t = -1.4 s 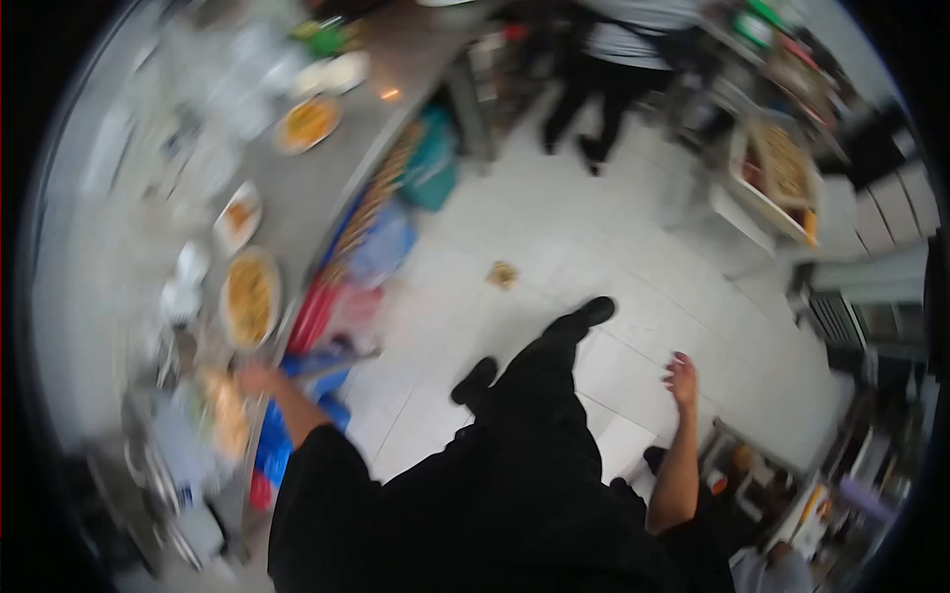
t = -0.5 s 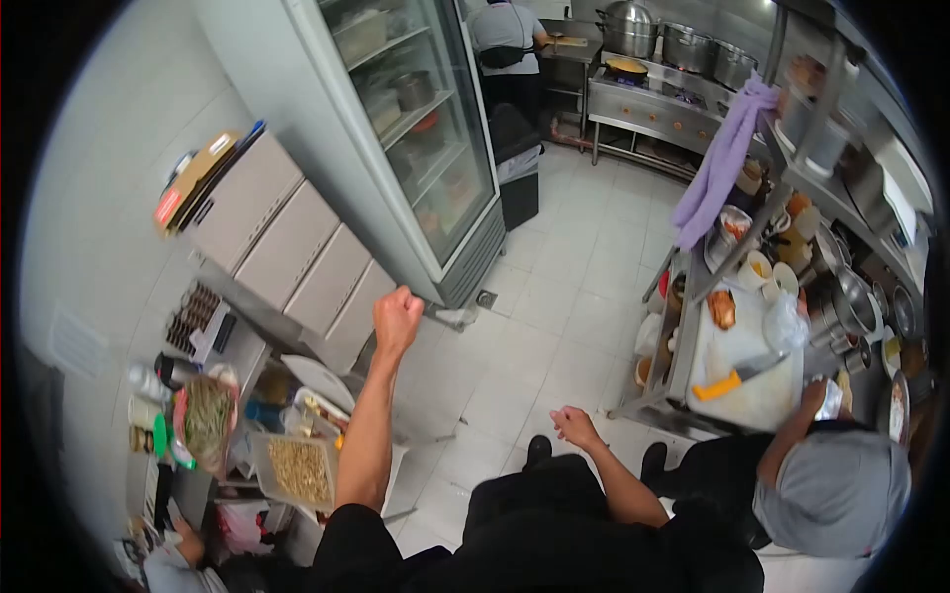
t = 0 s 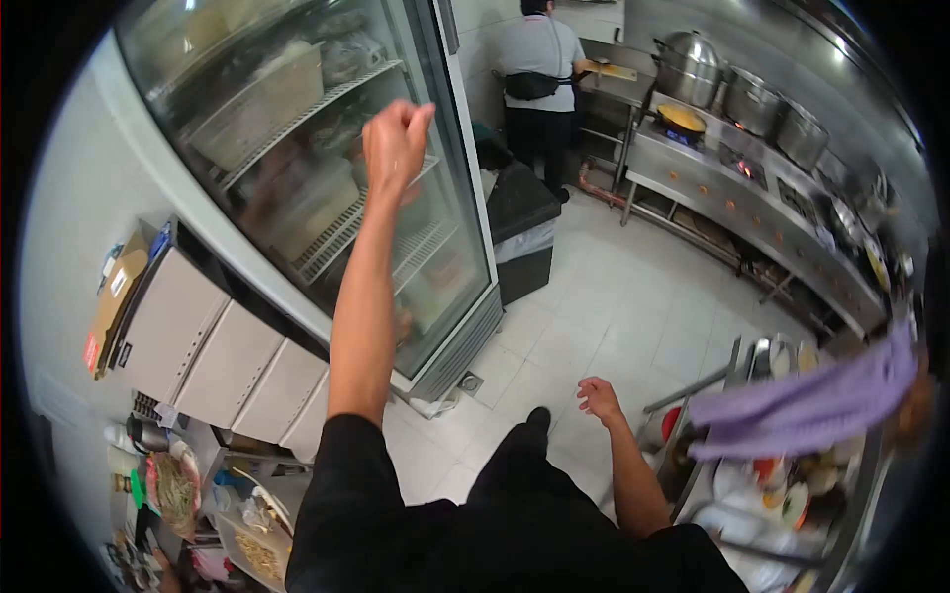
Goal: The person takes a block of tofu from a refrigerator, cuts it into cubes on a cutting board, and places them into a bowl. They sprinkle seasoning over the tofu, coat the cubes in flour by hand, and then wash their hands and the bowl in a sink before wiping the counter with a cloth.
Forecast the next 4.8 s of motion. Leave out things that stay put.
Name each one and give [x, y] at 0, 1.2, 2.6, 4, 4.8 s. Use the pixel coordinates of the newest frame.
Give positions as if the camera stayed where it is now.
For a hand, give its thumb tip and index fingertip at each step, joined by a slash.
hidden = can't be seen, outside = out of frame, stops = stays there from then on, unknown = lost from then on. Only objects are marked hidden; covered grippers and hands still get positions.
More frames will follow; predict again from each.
glass refrigerator door: [334, 170] [363, 263] [251, 349] stops
clear plastic lid: hidden [357, 87] [297, 137] stops
left hand: [427, 108]/[418, 123] [635, 72]/[623, 63] [279, 163]/[285, 157] [276, 166]/[285, 164] [272, 163]/[279, 160]
right hand: [583, 384]/[578, 385] [483, 144]/[474, 146] [312, 160]/[310, 163] [259, 207]/[259, 205] [295, 165]/[294, 174]

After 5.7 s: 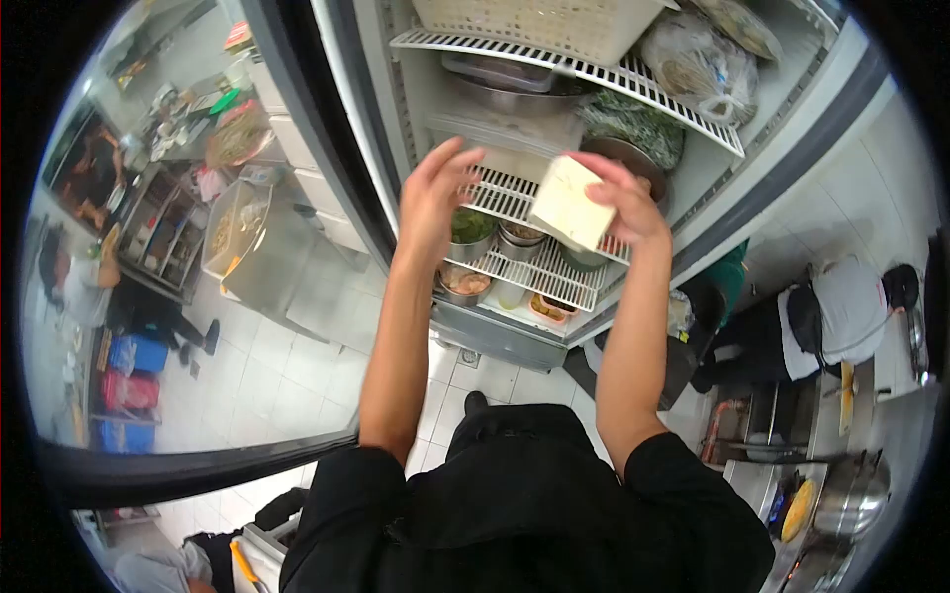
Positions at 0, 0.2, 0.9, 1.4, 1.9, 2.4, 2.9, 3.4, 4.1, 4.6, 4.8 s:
glass refrigerator door: [200, 274] [190, 291] [204, 340] [417, 253] [312, 269] hidden hidden hidden hidden hidden hidden
block of tofu: [573, 203] [572, 291] [476, 550] [376, 524] [243, 406] [137, 441] [108, 478] [121, 552] hidden hidden hidden
left hand: [459, 172]/[455, 148] [214, 457]/[182, 461] [308, 581]/outside [477, 577]/outside [208, 411]/[200, 403] [136, 447]/[146, 452] [115, 498]/[111, 482] [121, 563]/[128, 564] unknown
right hand: [590, 191]/[566, 163] [597, 281]/[567, 269] [460, 545]/[450, 548] [380, 515]/[377, 523] [239, 403]/[237, 394] [136, 442]/[131, 435] [104, 475]/[99, 468] [119, 552]/[127, 556] unknown

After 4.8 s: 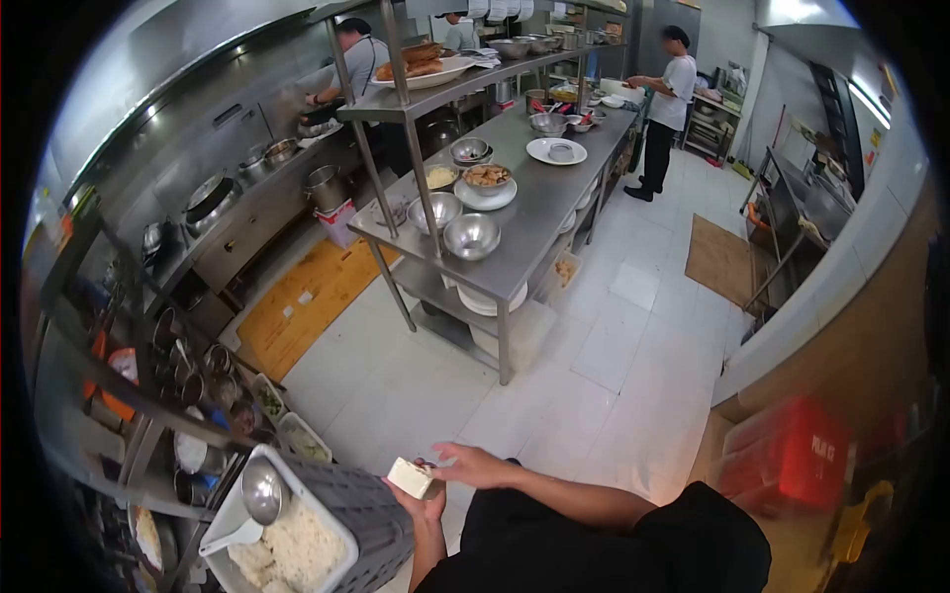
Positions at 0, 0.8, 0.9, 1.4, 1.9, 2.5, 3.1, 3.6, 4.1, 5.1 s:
block of tofu: [413, 479] [473, 356] [488, 348] [571, 346] [625, 312] [661, 186] [698, 145] [716, 140] [721, 126] [704, 106]
empty steel mixing bowl: [435, 211] [430, 213] [430, 212] [433, 201] [453, 149] [669, 164] [717, 184] [742, 197] [730, 148] [698, 117]
left hand: [379, 479]/[405, 460] [450, 373]/[453, 347] [467, 366]/[468, 341] [561, 367]/[551, 344] [614, 326]/[607, 307] [647, 182]/[650, 177] [694, 139]/[698, 143] [713, 134]/[718, 139] [716, 121]/[719, 124] [700, 102]/[700, 105]
right hand: [438, 473]/[437, 444] [439, 206]/[438, 201] [442, 205]/[439, 202] [449, 180]/[444, 181] [475, 143]/[470, 140] [677, 161]/[672, 160] [726, 212]/[728, 213] [751, 200]/[753, 202] [738, 152]/[738, 152] [703, 121]/[704, 121]

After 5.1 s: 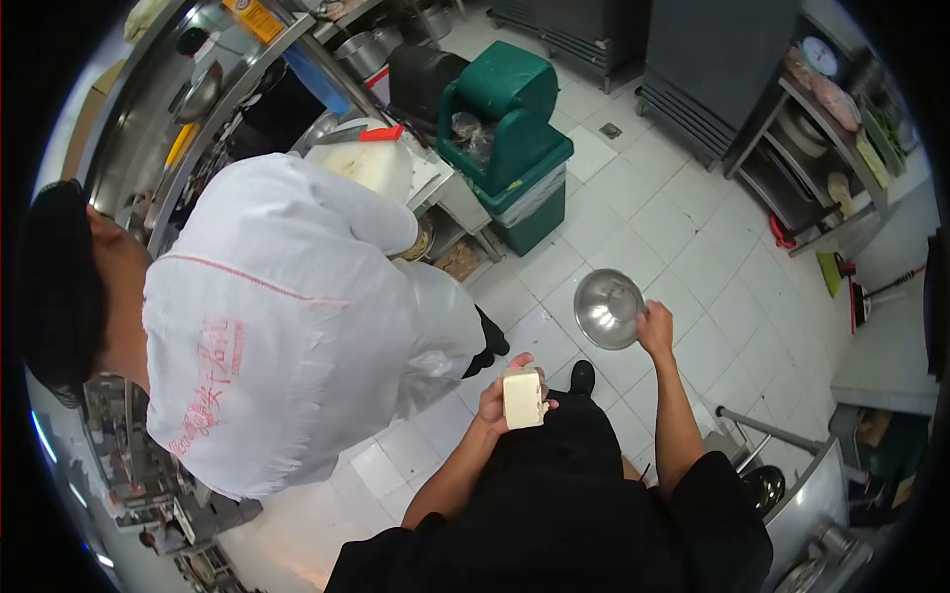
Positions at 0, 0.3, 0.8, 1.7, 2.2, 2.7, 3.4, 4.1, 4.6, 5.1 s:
block of tofu: [522, 399] [511, 376] [396, 383] [356, 321] [296, 315] [272, 311] [297, 202] [288, 171] [272, 173] [273, 187]
empty steel mixing bowl: [609, 308] [558, 240] [371, 294] [291, 269] stops
red-handled chef's knife: [364, 135] [364, 135] [364, 135] [364, 135] [356, 137] [382, 165] [365, 158] [332, 191] [317, 195] [313, 207]
left hand: [495, 381]/[532, 359] [479, 365]/[509, 335] [368, 385]/[382, 351] [336, 335]/[342, 312] [280, 323]/[286, 303] [259, 308]/[268, 290] [275, 213]/[292, 189] [267, 183]/[279, 160] [255, 185]/[264, 159] [250, 204]/[263, 177]
right hand: [642, 316]/[647, 316] [591, 243]/[596, 243] [397, 274]/[398, 277] [312, 269]/[318, 263] [377, 141]/[368, 128] [367, 191]/[373, 196] [360, 198]/[362, 183] [336, 181]/[339, 176] [321, 193]/[325, 189] [313, 206]/[318, 201]

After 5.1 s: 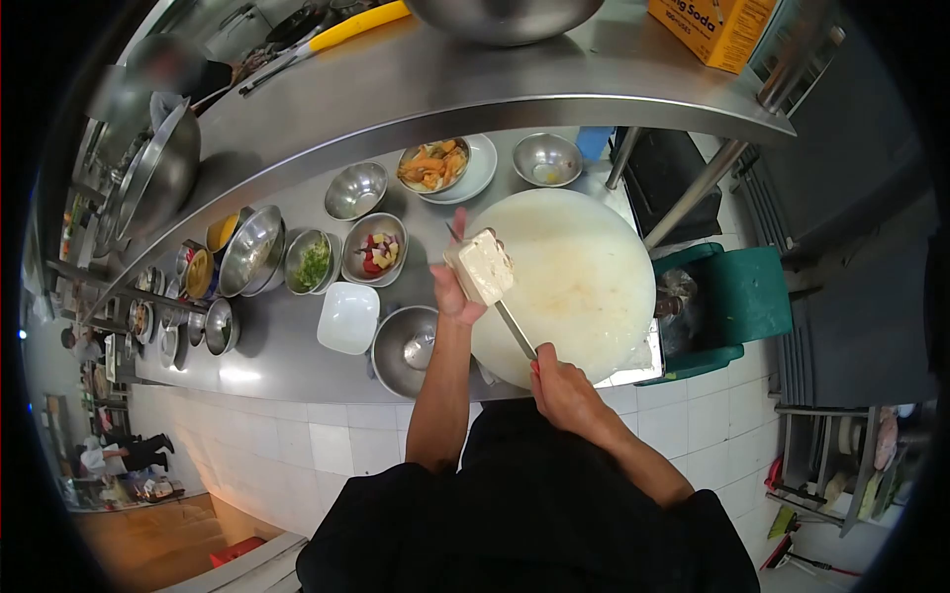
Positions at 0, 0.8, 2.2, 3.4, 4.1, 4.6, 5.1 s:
block of tofu: [482, 267] [474, 262] [532, 289] [542, 294] [519, 290] [518, 294] [534, 302]
red-handled chef's knife: [512, 325] [559, 298] [560, 318] [585, 353] [542, 329] [524, 316] [625, 315]
left hand: [429, 272]/[465, 212] [439, 250]/[461, 237] [521, 312]/[519, 300] [525, 295]/[545, 286] [498, 322]/[507, 313] [497, 323]/[506, 314] [513, 320]/[545, 310]
right hand: [536, 371]/[547, 367] [586, 358]/[591, 329] [604, 378]/[603, 362] [636, 425]/[637, 410] [585, 396]/[588, 384] [561, 375]/[563, 363] [624, 375]/[636, 371]

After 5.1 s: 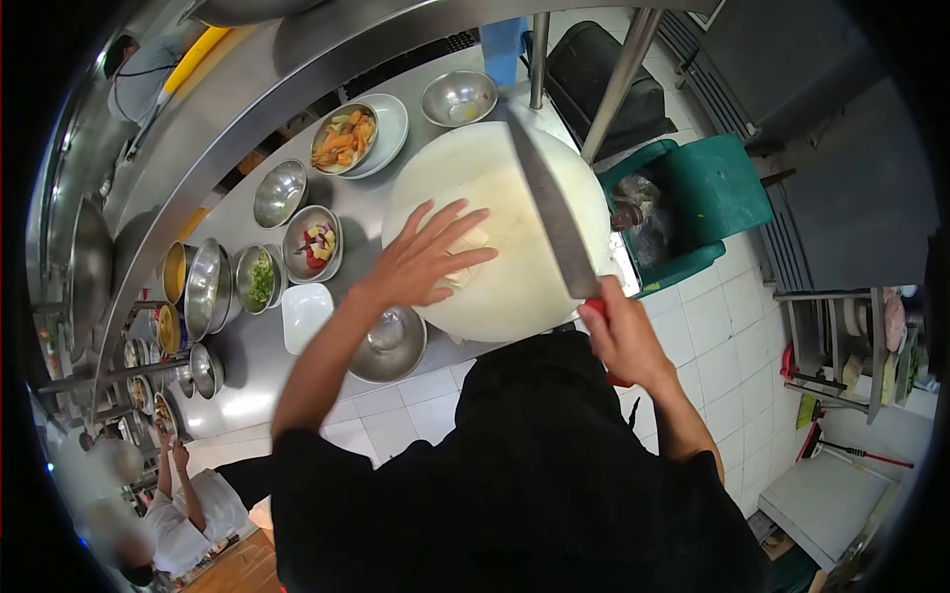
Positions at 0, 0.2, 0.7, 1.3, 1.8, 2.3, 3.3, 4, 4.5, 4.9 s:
block of tofu: [466, 252] [465, 253] [451, 259] [443, 253] [453, 247] [448, 251] [455, 244] [446, 242] stops
red-handled chef's knife: [564, 242] [596, 242] [532, 241] [479, 253] [463, 263] [487, 261] [450, 277] [467, 269] stops
white square dish: hidden hidden hidden hidden hidden [258, 277] [258, 277] [258, 277] [269, 271] [280, 245]
left hand: [450, 277]/[479, 258] [447, 275]/[482, 255] [450, 239]/[418, 211] [432, 263]/[427, 248] [446, 270]/[444, 256] [437, 286]/[430, 268] [432, 288]/[425, 271] [327, 309]/[319, 305] [258, 292]/[268, 301] [265, 273]/[268, 274]
right hand: [583, 309]/[596, 301] [609, 302]/[622, 301] [578, 282]/[580, 268] [539, 318]/[540, 302] [519, 325]/[522, 313] [520, 308]/[532, 298] [510, 336]/[511, 324] [500, 323]/[517, 317] [506, 323]/[520, 317] [499, 331]/[511, 325]

